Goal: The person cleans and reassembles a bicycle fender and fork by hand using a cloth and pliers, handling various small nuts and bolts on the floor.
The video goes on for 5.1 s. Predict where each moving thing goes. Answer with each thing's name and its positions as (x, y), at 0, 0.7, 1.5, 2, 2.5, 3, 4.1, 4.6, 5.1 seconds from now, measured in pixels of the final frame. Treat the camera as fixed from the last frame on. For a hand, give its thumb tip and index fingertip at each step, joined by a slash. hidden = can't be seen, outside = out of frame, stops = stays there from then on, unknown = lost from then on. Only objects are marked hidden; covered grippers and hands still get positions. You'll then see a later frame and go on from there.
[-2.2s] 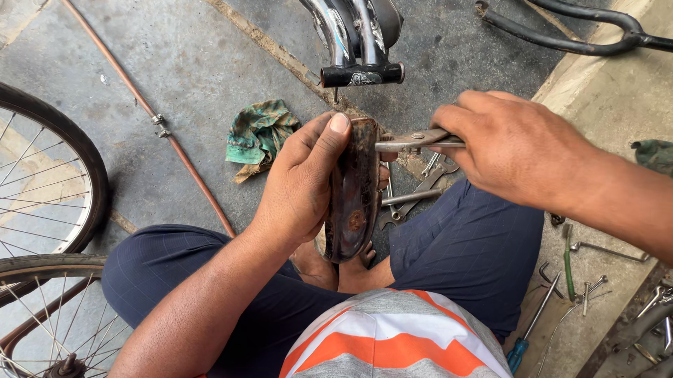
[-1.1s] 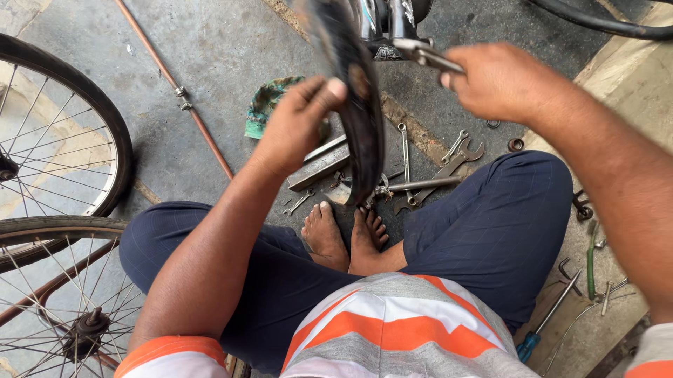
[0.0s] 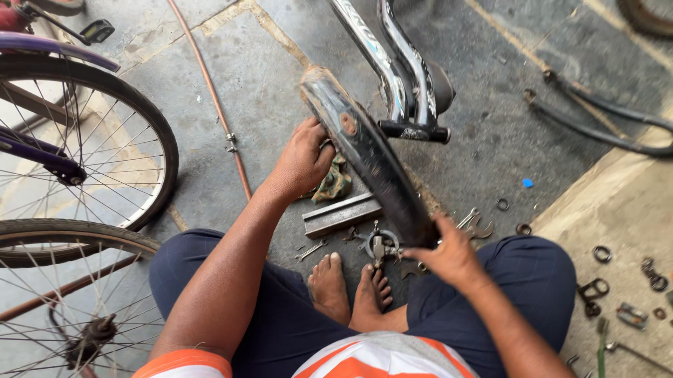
black curved bicycle fender: (368, 155) (313, 144) (363, 193) (363, 137) (319, 147) (323, 154) (324, 160) (310, 156) (318, 151)
left hand: (330, 146)/(341, 135) (287, 121)/(300, 103) (368, 232)/(413, 152) (361, 177)/(309, 135) (273, 111)/(327, 108) (274, 109)/(333, 101) (305, 122)/(327, 112) (280, 117)/(308, 126) (285, 119)/(315, 125)
right hand: (406, 253)/(434, 213) (332, 263)/(327, 253) (544, 180)/(493, 153) (453, 206)/(439, 187) (360, 223)/(351, 209) (371, 170)/(341, 183) (356, 172)/(331, 189) (365, 186)/(352, 190) (342, 207)/(362, 173)

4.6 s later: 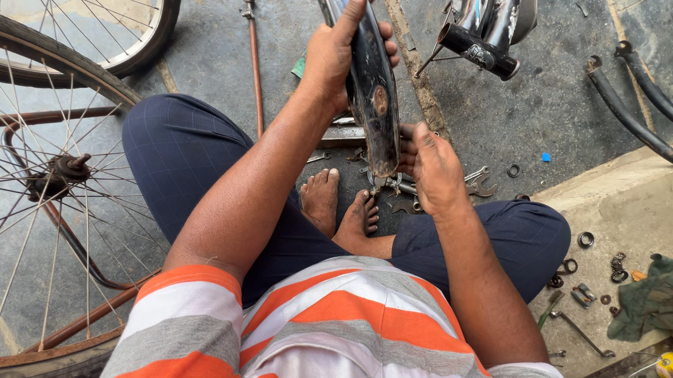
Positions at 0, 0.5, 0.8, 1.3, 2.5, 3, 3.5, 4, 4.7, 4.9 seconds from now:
black curved bicycle fender: (368, 68) (380, 66) (388, 59) (383, 59) (391, 58) (373, 56) (270, 88) (242, 71) (373, 54) (377, 60)
left hand: outside/(379, 27) (357, 7)/(384, 31) (350, 12)/(395, 21) (335, 7)/(410, 11) (359, 13)/(399, 39) (340, 59)/(351, 85) (327, 140)/(328, 145) (315, 113)/(324, 105) (366, 60)/(407, 64) (361, 63)/(410, 68)
right hand: (420, 126)/(395, 127) (384, 143)/(418, 111) (388, 146)/(429, 109) (381, 149)/(426, 116) (450, 125)/(442, 119) (435, 137)/(446, 117) (355, 189)/(358, 170) (369, 170)/(368, 159) (410, 166)/(407, 147) (399, 172)/(397, 153)

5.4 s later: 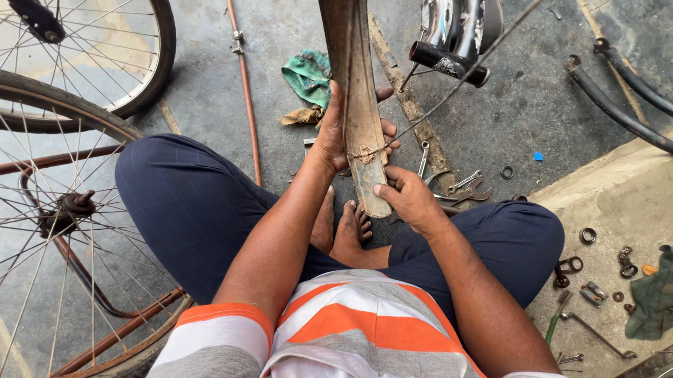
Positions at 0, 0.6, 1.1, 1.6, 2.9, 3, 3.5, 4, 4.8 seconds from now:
black curved bicycle fender: (352, 73) (339, 86) (343, 103) (378, 126) (388, 117) (414, 94) (442, 88) (452, 155) (358, 152)
left hand: (327, 85)/(390, 92) (301, 80)/(359, 79) (308, 74)/(360, 94) (347, 74)/(399, 101) (313, 62)/(326, 49) (291, 51)/(298, 39) (350, 152)/(336, 22) (364, 161)/(363, 123) (300, 211)/(294, 168)
right hand: (375, 188)/(370, 177) (382, 200)/(372, 192) (414, 172)/(387, 184) (414, 144)/(369, 155) (412, 140)/(386, 163) (433, 142)/(428, 145) (524, 143)/(547, 112) (541, 176)/(555, 149) (529, 197)/(575, 157)

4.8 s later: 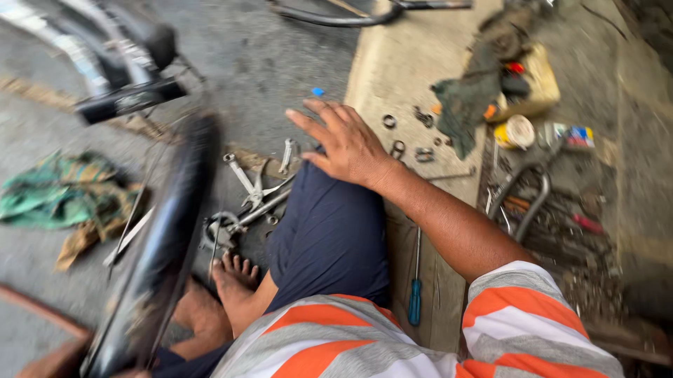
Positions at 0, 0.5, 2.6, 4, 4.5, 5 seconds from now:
black curved bicycle fender: (163, 247) hidden (80, 126) outside (21, 212) (85, 200)
dark olive green cloth: (471, 94) (500, 99) (375, 63) (145, 206) (184, 232) (184, 212)
right hand: (309, 157)/(297, 110) (451, 126)/(462, 109) (375, 53)/outside (159, 178)/(148, 159) (200, 204)/(190, 204) (219, 210)/(216, 147)

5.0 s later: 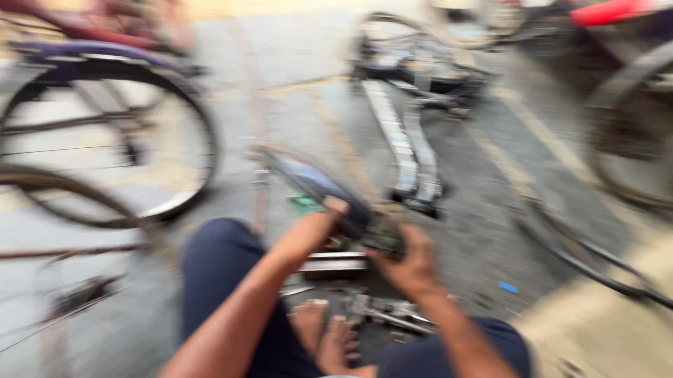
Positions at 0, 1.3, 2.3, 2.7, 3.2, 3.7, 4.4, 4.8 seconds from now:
black curved bicycle fender: (321, 191) (357, 177) (372, 196) (369, 175) (332, 182) (339, 188) (375, 191) (400, 203)
metal pliers: (401, 258) (401, 258) (401, 258) (401, 258) (401, 258) (377, 261) (415, 186) (411, 209)
dark olive green cloth: (385, 233) (399, 192) (424, 176) (507, 199) (490, 222) (472, 213) stops
left hand: (345, 205)/(343, 234) (353, 208)/(356, 211) (379, 246)/(380, 237) (369, 231)/(363, 225) (346, 200)/(335, 177) (346, 194)/(345, 183) (377, 230)/(366, 224) (388, 257)/(371, 246)
right hand: (366, 253)/(399, 219) (364, 211)/(358, 218) (387, 206)/(395, 191) (526, 203)/(562, 208) (447, 240)/(456, 220) (369, 285)/(366, 283) (412, 255)/(407, 252) (419, 274)/(408, 272)

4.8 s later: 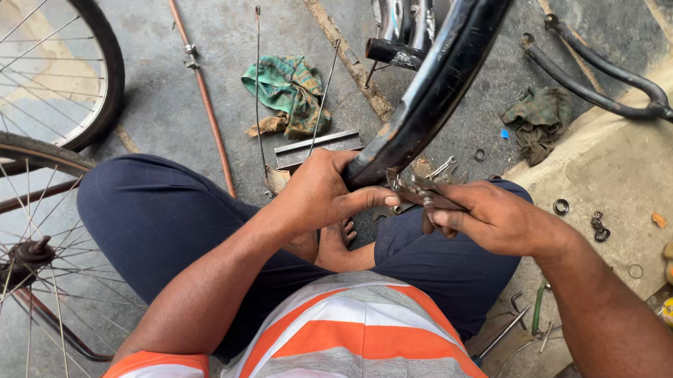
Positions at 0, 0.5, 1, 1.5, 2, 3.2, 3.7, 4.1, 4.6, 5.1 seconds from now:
black curved bicycle fender: (410, 126) (398, 145) (386, 141) (388, 155) (382, 177) (358, 174) (281, 165) (312, 159) (294, 157) (275, 152)
metal pliers: (426, 195) (394, 201) (371, 199) (387, 204) (401, 204) (410, 190) (399, 184) (391, 180) (382, 176) (382, 176)
left hand: (393, 207)/(372, 187) (392, 205)/(372, 190) (392, 191)/(360, 190) (384, 203)/(358, 190) (383, 219)/(361, 194) (365, 198)/(354, 184) (348, 168)/(348, 161) (323, 162)/(331, 139) (316, 172)/(323, 137) (287, 161)/(294, 126)
right hand: (435, 216)/(421, 210) (428, 217)/(413, 193) (415, 200)/(415, 177) (416, 217)/(402, 215) (410, 225)/(424, 239) (424, 201)/(419, 193) (396, 182)/(399, 131) (423, 156)/(425, 131) (426, 171)/(421, 141) (413, 173)/(416, 167)

